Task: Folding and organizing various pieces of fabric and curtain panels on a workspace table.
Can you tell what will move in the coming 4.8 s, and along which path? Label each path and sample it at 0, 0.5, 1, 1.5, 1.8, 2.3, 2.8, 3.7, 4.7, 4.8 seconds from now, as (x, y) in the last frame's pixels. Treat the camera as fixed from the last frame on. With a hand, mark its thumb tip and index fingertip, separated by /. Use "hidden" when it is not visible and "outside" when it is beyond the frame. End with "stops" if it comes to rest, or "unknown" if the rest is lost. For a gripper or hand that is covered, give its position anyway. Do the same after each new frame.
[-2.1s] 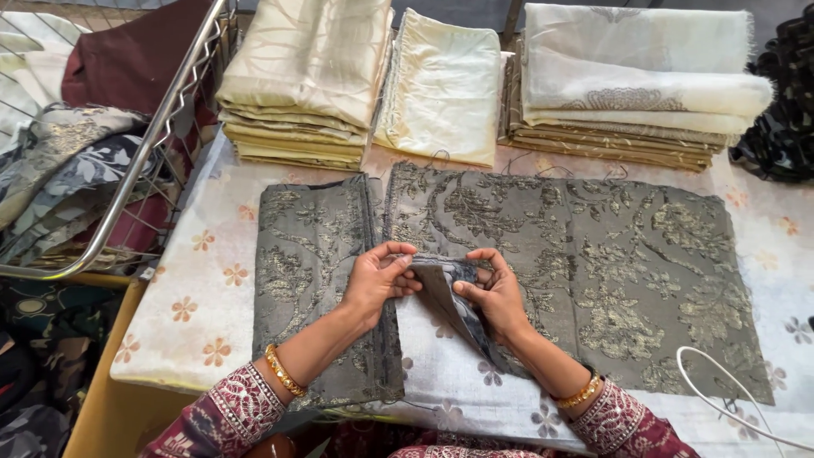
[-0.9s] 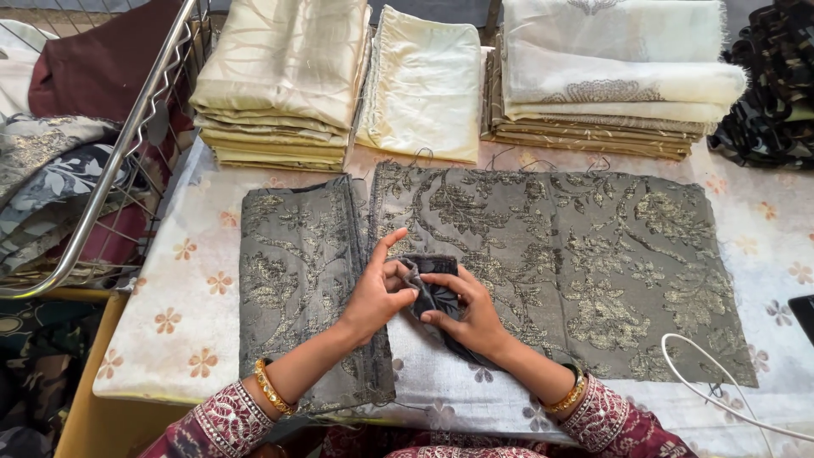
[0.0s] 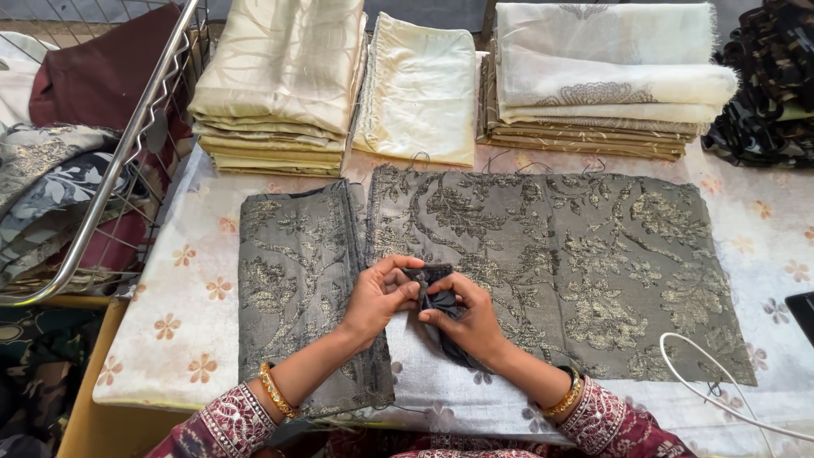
grey and gold brocade fabric panel: (547, 270) (548, 271) (549, 271) (544, 270) (550, 270) (511, 275) (510, 266) (509, 266) (507, 265) (501, 265)
left hand: (418, 286)/(422, 265) (422, 295)/(420, 263) (422, 290)/(421, 274) (392, 298)/(416, 265) (370, 304)/(392, 301) (387, 250)/(379, 219) (383, 233)/(388, 183) (363, 227)/(353, 200) (363, 190)/(366, 186) (361, 191)/(364, 187)
right hand: (421, 316)/(433, 294) (424, 311)/(433, 291) (425, 312)/(429, 295) (432, 310)/(430, 304) (434, 320)/(428, 292) (690, 235)/(729, 215) (703, 217)/(717, 213) (701, 255)/(700, 249) (703, 240)/(698, 231) (706, 240)/(701, 229)

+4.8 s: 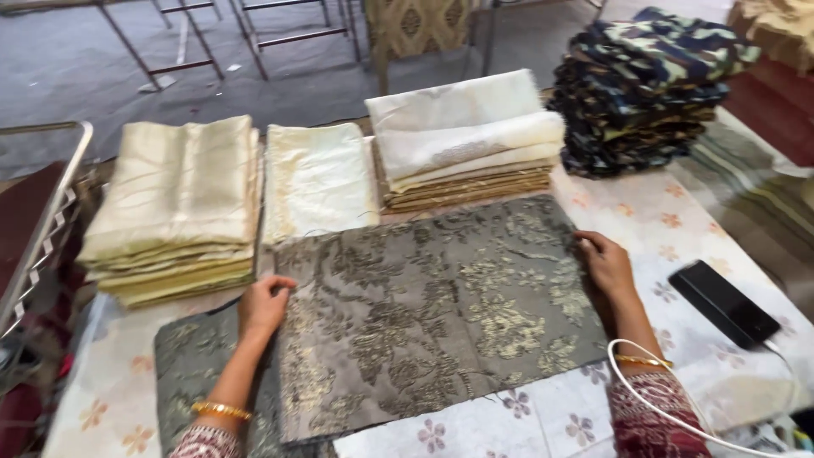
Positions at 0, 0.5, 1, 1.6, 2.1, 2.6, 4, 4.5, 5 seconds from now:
grey and gold brocade fabric panel: (435, 316) (431, 315) (429, 314) (416, 313) (415, 309) (440, 302) (460, 302) stops
left hand: (287, 287)/(290, 281) (292, 294)/(270, 267) (316, 325)/(318, 292) (340, 303)/(335, 252) (347, 299)/(324, 252) (414, 281)/(385, 235) (473, 309)/(467, 270) (414, 263)/(408, 253) (412, 270)/(410, 245)
right hand: (584, 242)/(579, 234) (582, 250)/(591, 233) (561, 277)/(563, 252) (460, 310)/(449, 270) (458, 301)/(449, 264) (447, 307)/(444, 286) (496, 309)/(504, 253) (500, 305)/(500, 251) (503, 315)/(487, 269)

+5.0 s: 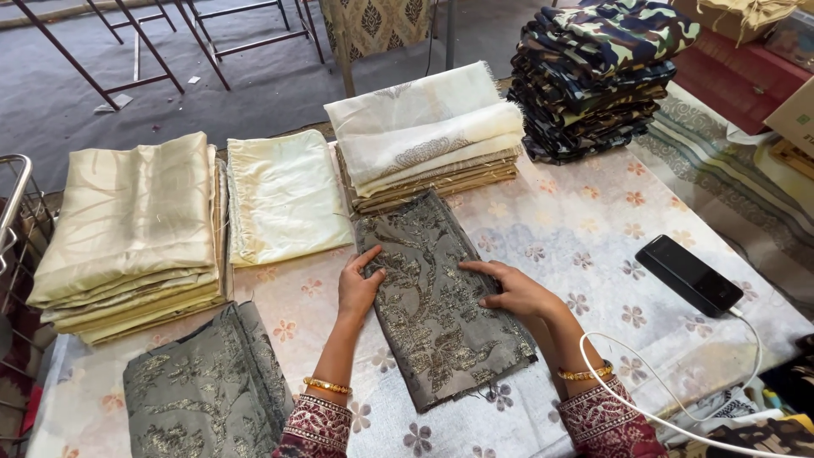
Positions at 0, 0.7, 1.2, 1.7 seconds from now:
black smartphone: (688, 275) (672, 267) (726, 288) (745, 300)
right hand: (479, 307)/(459, 262) (644, 271)/(652, 234) (677, 284)/(693, 244) (475, 280)/(470, 240)

